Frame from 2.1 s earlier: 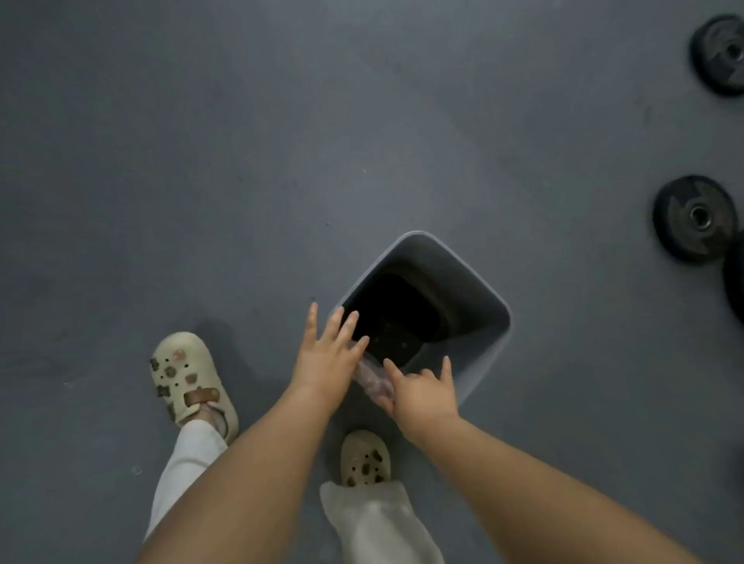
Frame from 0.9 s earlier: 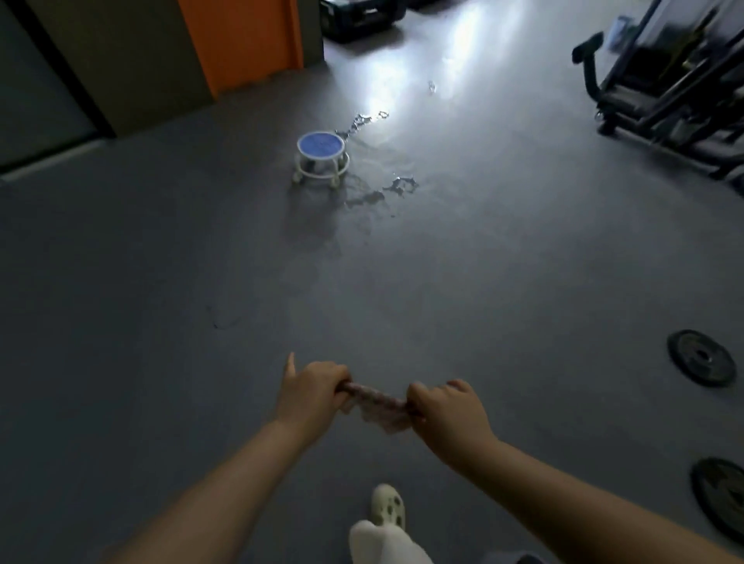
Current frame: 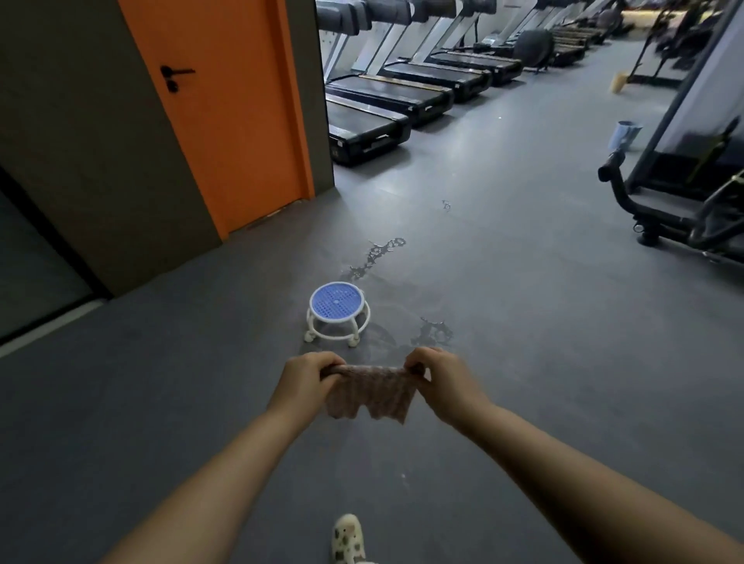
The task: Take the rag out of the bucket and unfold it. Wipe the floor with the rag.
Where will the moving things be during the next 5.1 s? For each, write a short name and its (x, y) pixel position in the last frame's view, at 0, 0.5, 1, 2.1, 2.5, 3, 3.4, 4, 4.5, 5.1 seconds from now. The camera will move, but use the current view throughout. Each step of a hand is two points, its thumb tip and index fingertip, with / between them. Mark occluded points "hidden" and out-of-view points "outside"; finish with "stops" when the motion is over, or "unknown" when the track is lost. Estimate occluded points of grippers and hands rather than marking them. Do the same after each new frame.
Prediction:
pinkish-brown rag: (371, 391) (359, 224) (349, 168) (391, 161) (386, 192) (386, 229) (381, 232) (384, 232) (391, 236) (395, 238)
left hand: (337, 376)/(345, 370) (343, 215)/(344, 213) (339, 162)/(340, 161) (380, 157)/(384, 158) (376, 189)/(380, 190) (378, 225)/(382, 224) (376, 224)/(377, 224) (379, 219)/(379, 221) (380, 233)/(381, 226) (377, 248)/(382, 236)
right hand: (411, 372)/(406, 369) (384, 223)/(382, 217) (368, 164)/(367, 162) (403, 156)/(400, 156) (394, 190)/(392, 189) (395, 228)/(392, 227) (392, 229)/(391, 228) (397, 228)/(397, 229) (404, 236)/(410, 235) (390, 242)/(401, 240)

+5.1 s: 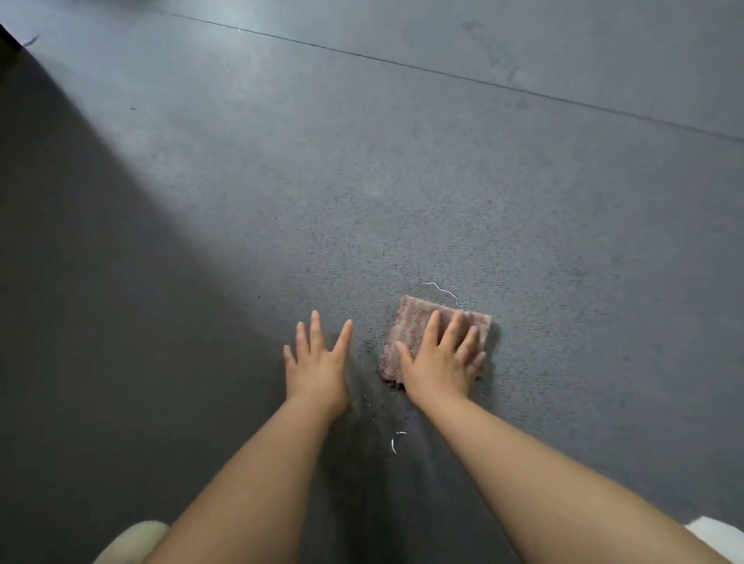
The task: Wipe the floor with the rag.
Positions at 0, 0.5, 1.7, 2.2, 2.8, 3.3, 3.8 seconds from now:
pinkish-brown rag: (435, 342) (443, 273) (371, 303) (284, 238) (226, 224) (255, 195) (173, 217)
left hand: (351, 396)/(347, 314) (359, 390)/(343, 300) (271, 347)/(274, 273) (274, 360)/(265, 277) (260, 340)/(266, 285) (227, 359)/(179, 300) (226, 359)/(182, 301)
right hand: (401, 339)/(440, 307) (411, 270)/(443, 245) (348, 321)/(347, 288) (265, 253)/(265, 222) (206, 244)/(202, 215) (238, 208)/(248, 179) (163, 239)/(157, 213)

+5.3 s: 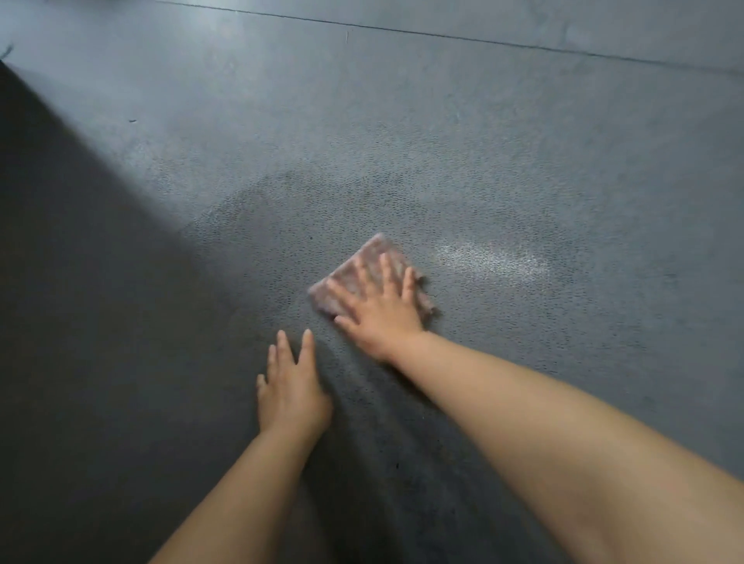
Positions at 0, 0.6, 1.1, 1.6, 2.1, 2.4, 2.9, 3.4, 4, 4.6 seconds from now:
pinkish-brown rag: (372, 287) (507, 270) (300, 324) (163, 340) (280, 320) (313, 334) (487, 334) (465, 419) (628, 310) (631, 258)
left hand: (323, 384)/(301, 322) (340, 455)/(272, 368) (313, 465)/(224, 407) (254, 460)/(223, 439) (315, 462)/(225, 407) (314, 466)/(222, 408) (324, 463)/(266, 388) (420, 401)/(417, 345) (514, 419)/(498, 326) (516, 419)/(498, 326)
right hand: (334, 310)/(330, 272) (461, 267)/(488, 240) (280, 361)/(268, 330) (131, 380)/(113, 346) (264, 351)/(248, 313) (275, 365)/(272, 321) (461, 347)/(467, 306) (429, 467)/(424, 431) (589, 302)/(605, 272) (607, 256)/(617, 227)

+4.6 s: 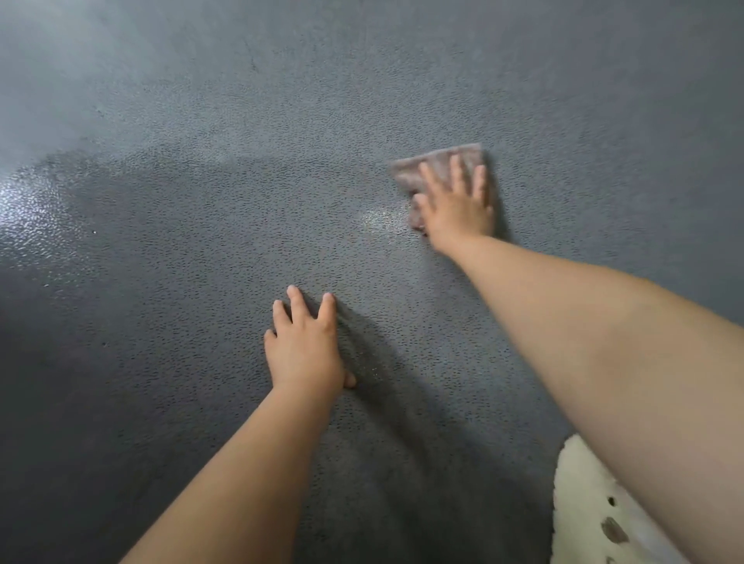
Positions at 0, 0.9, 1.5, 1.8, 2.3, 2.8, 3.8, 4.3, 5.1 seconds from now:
pinkish-brown rag: (443, 187) (419, 193) (402, 241) (395, 325) (492, 309) (568, 330) (713, 461) (588, 351) (603, 357)
left hand: (355, 372)/(324, 284) (355, 373)/(326, 283) (356, 376)/(325, 286) (349, 402)/(321, 304) (351, 400)/(339, 323) (420, 439)/(412, 343) (663, 444)/(619, 416) (563, 357)/(540, 318) (631, 415)/(605, 399)
right hand: (419, 190)/(427, 158) (400, 210)/(400, 177) (377, 263)/(381, 219) (392, 361)/(376, 327) (457, 321)/(471, 282) (568, 356)/(567, 299) outside/(673, 421) (666, 333)/(667, 310) (687, 350)/(658, 345)

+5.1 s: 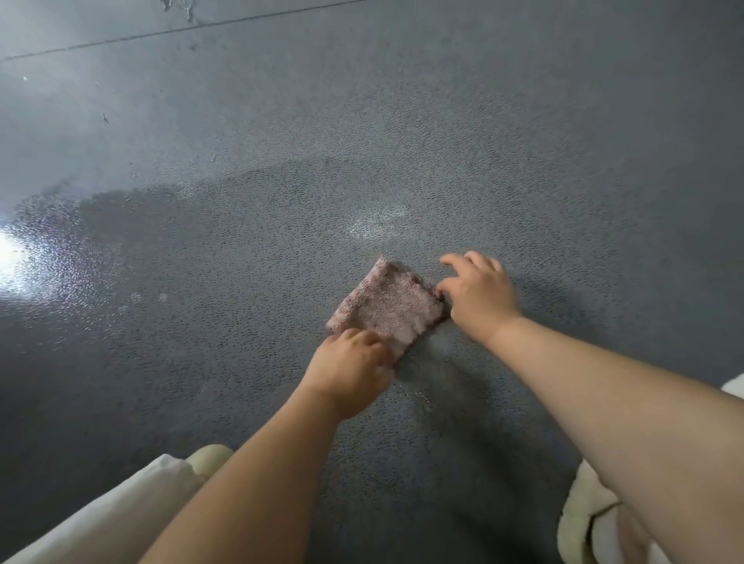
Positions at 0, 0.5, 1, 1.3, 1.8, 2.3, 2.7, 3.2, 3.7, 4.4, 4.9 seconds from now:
pinkish-brown rag: (386, 312) (400, 311) (492, 317) (467, 326) (529, 274) (578, 243) (406, 209) (517, 176) (333, 193) (563, 202) (567, 223)
left hand: (394, 356)/(390, 348) (322, 321)/(324, 278) (349, 338)/(353, 284) (377, 320)/(368, 276) (392, 339)/(357, 254) (390, 340)/(344, 259) (390, 340)/(344, 260) (392, 340)/(344, 261) (383, 334)/(342, 262) (389, 339)/(342, 260) (389, 336)/(346, 258)
right hand: (464, 295)/(447, 295) (358, 340)/(351, 306) (445, 321)/(466, 293) (430, 345)/(428, 318) (484, 265)/(506, 239) (539, 230)/(563, 209) (365, 225)/(368, 193) (478, 166)/(504, 147) (308, 214)/(298, 186) (523, 180)/(552, 166) (533, 220)/(550, 194)

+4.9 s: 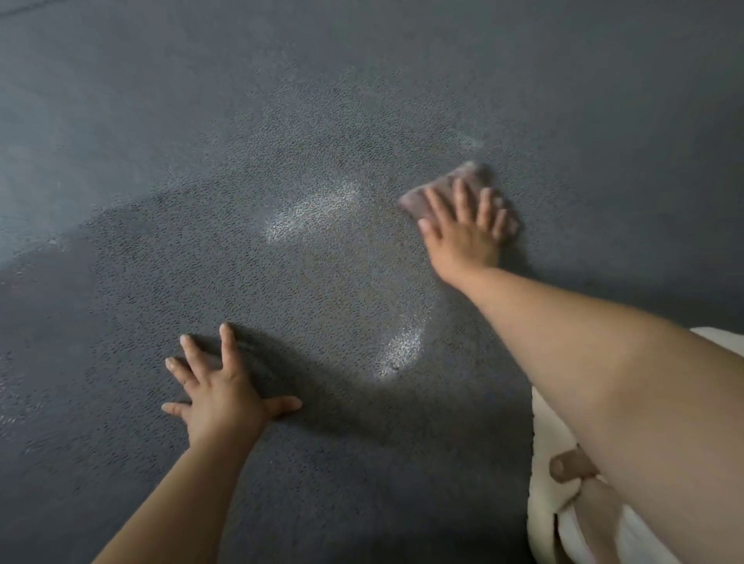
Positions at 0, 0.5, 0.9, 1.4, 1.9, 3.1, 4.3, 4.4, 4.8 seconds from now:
pinkish-brown rag: (458, 209) (460, 328) (393, 337) (480, 325) (504, 303) (207, 525) outside outside outside
left hand: (301, 397)/(220, 320) (306, 404)/(268, 350) (337, 424)/(309, 364) (397, 449)/(368, 383) (384, 458)/(375, 391) outside outside/(149, 536) outside/(109, 526) outside
right hand: (423, 214)/(433, 180) (412, 320)/(433, 295) (365, 371)/(350, 332) (432, 330)/(454, 290) (462, 318)/(469, 276) outside (166, 524)/(159, 494) (155, 528)/(147, 495) (122, 555)/(113, 516)

